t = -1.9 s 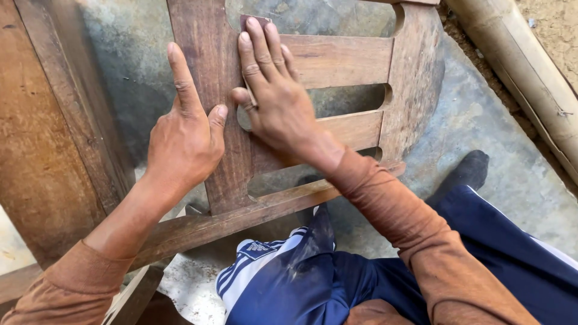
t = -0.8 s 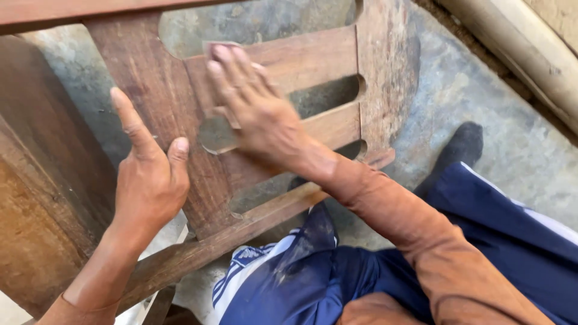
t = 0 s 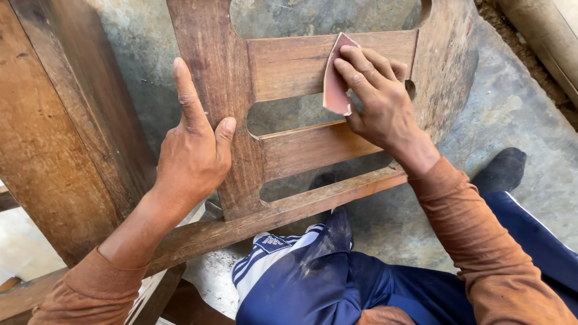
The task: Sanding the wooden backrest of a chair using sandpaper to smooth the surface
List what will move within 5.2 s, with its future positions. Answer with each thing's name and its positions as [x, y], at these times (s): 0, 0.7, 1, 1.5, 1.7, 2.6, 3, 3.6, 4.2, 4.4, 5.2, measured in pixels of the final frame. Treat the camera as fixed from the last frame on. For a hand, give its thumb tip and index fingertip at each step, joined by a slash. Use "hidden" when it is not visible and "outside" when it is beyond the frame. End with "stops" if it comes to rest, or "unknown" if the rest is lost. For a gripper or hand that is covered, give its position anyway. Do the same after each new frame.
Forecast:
reddish-brown sandpaper piece: [338, 76] [271, 62] [299, 68] [385, 53] [371, 60] [391, 55] [386, 35] [419, 52] [408, 57] [403, 40] [409, 35]
left hand: [226, 120]/[172, 69] [225, 124]/[178, 69] [224, 127]/[185, 71] [225, 125]/[187, 70] [229, 123]/[190, 66] [233, 123]/[201, 66] [236, 119]/[199, 65] [237, 119]/[201, 65] [235, 120]/[209, 64] [235, 117]/[208, 63] [231, 121]/[213, 65]
right hand: [346, 92]/[336, 55] [297, 76]/[293, 43] [316, 69]/[315, 47] [378, 70]/[389, 42] [364, 72]/[381, 41] [396, 67]/[416, 41] [407, 55]/[413, 38] [419, 88]/[427, 74] [402, 92]/[416, 60] [399, 74]/[414, 41] [407, 61]/[419, 32]

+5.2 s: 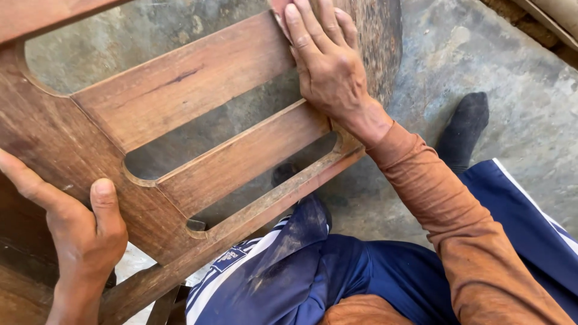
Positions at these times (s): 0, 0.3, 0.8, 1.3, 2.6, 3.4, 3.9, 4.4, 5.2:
reddish-brown sandpaper piece: [281, 13] [284, 19] [291, 22] [283, 3] [283, 3] [291, 33] [281, 10] [273, 11] [274, 36]
left hand: [99, 185]/[7, 158] [100, 182]/[17, 157] [101, 181]/[16, 147] [103, 179]/[19, 144] [103, 181]/[15, 154] [98, 180]/[6, 158] [100, 177]/[11, 159] [134, 158]/[64, 129] [147, 157]/[117, 122]
right hand: [294, 43]/[288, 7] [292, 41]/[293, 6] [295, 65]/[300, 29] [292, 54]/[292, 15] [292, 41]/[288, 3] [298, 69]/[296, 36] [294, 52]/[292, 16] [289, 58]/[277, 23] [289, 66]/[281, 41]

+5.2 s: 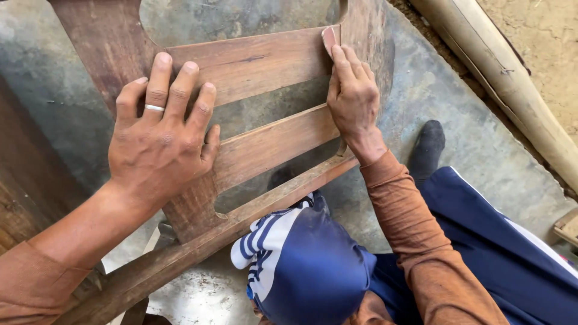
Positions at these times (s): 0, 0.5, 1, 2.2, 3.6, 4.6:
reddish-brown sandpaper piece: [331, 42] [338, 34] [342, 28] [338, 27] [267, 38] [305, 63]
left hand: [213, 120]/[204, 79] [213, 112]/[209, 79] [215, 109]/[215, 81] [212, 106]/[207, 84] [202, 104]/[183, 80] [194, 110]/[178, 84]
right hand: [336, 67]/[336, 45] [337, 68]/[347, 33] [343, 58]/[352, 30] [342, 51]/[353, 22] [287, 66]/[285, 30] [321, 86]/[309, 60]

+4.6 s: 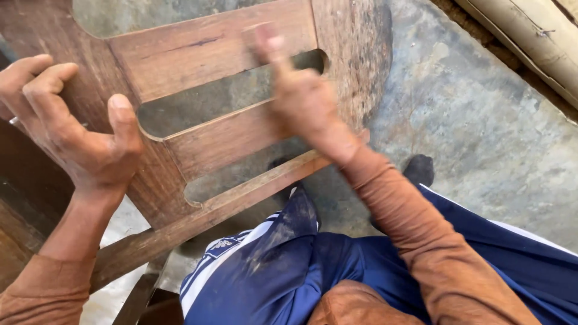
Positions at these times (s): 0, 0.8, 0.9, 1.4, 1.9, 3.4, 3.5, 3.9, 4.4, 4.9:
reddish-brown sandpaper piece: [262, 42] [305, 38] [243, 60] [203, 65] [303, 33] [320, 107] [319, 101] [317, 71] [322, 99] [320, 110]
left hand: [111, 97]/[77, 71] [112, 96]/[69, 68] [111, 98]/[70, 70] [106, 97]/[72, 74] [107, 97]/[71, 67] [273, 110]/[255, 95] [273, 108]/[255, 97] [279, 105]/[258, 97] [282, 102]/[255, 103] [281, 102]/[255, 103]
right hand: [283, 66]/[268, 38] [297, 69]/[305, 38] [265, 79]/[268, 46] [248, 88]/[231, 55] [323, 59]/[300, 27] [321, 129]/[328, 104] [321, 122]/[327, 100] [321, 99]/[324, 78] [326, 116]/[328, 94] [327, 121]/[327, 100]

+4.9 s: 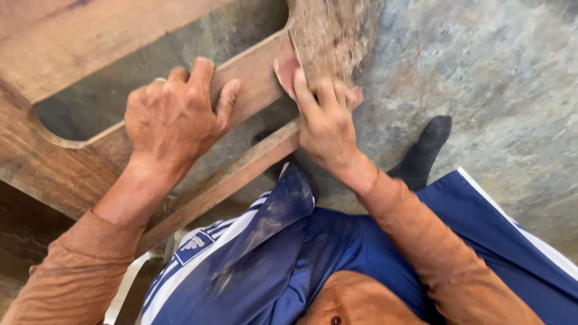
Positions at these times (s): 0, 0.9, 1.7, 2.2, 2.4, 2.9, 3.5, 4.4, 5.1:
reddish-brown sandpaper piece: [287, 77] [285, 53] [298, 79] [296, 68] [299, 75] [301, 90] [295, 89] [314, 74] [310, 102]
left hand: [234, 73]/[197, 79] [252, 66]/[240, 37] [286, 75]/[287, 57] [289, 65]/[293, 47] [290, 63]/[282, 61] [292, 96]/[297, 74] [279, 70]/[282, 58] unknown
right hand: [300, 90]/[295, 62] [300, 83]/[292, 52] [308, 99]/[299, 68] [306, 90]/[297, 59] [306, 95]/[301, 63] [309, 107]/[299, 75] [307, 93]/[297, 60] [334, 94]/[360, 71] [319, 108]/[309, 84]

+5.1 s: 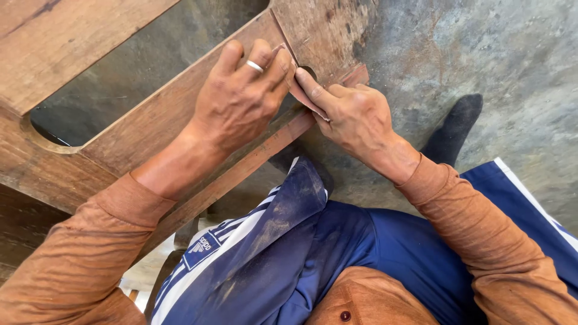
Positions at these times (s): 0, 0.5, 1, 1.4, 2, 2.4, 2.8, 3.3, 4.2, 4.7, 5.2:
reddish-brown sandpaper piece: [299, 90] [282, 76] [262, 123] [223, 151] [224, 154] [224, 152] [267, 107] [220, 103] [98, 172] [91, 177] [65, 161]
left hand: [275, 68]/[276, 56] [269, 42]/[260, 39] [252, 95]/[257, 76] [212, 120]/[229, 104] [209, 131]/[227, 122] [212, 130]/[235, 120] [250, 99]/[261, 81] [12, 199]/outside outside/[24, 178] outside/[30, 180] outside/[36, 180]
right hand: [310, 96]/[295, 70] [297, 80]/[277, 45] [278, 122]/[262, 90] [242, 152]/[227, 121] [233, 161]/[228, 126] [240, 164]/[233, 124] [274, 121]/[264, 88] [255, 142]/[213, 119] [135, 214]/[102, 179] [127, 220]/[92, 187] [114, 208]/[78, 176]

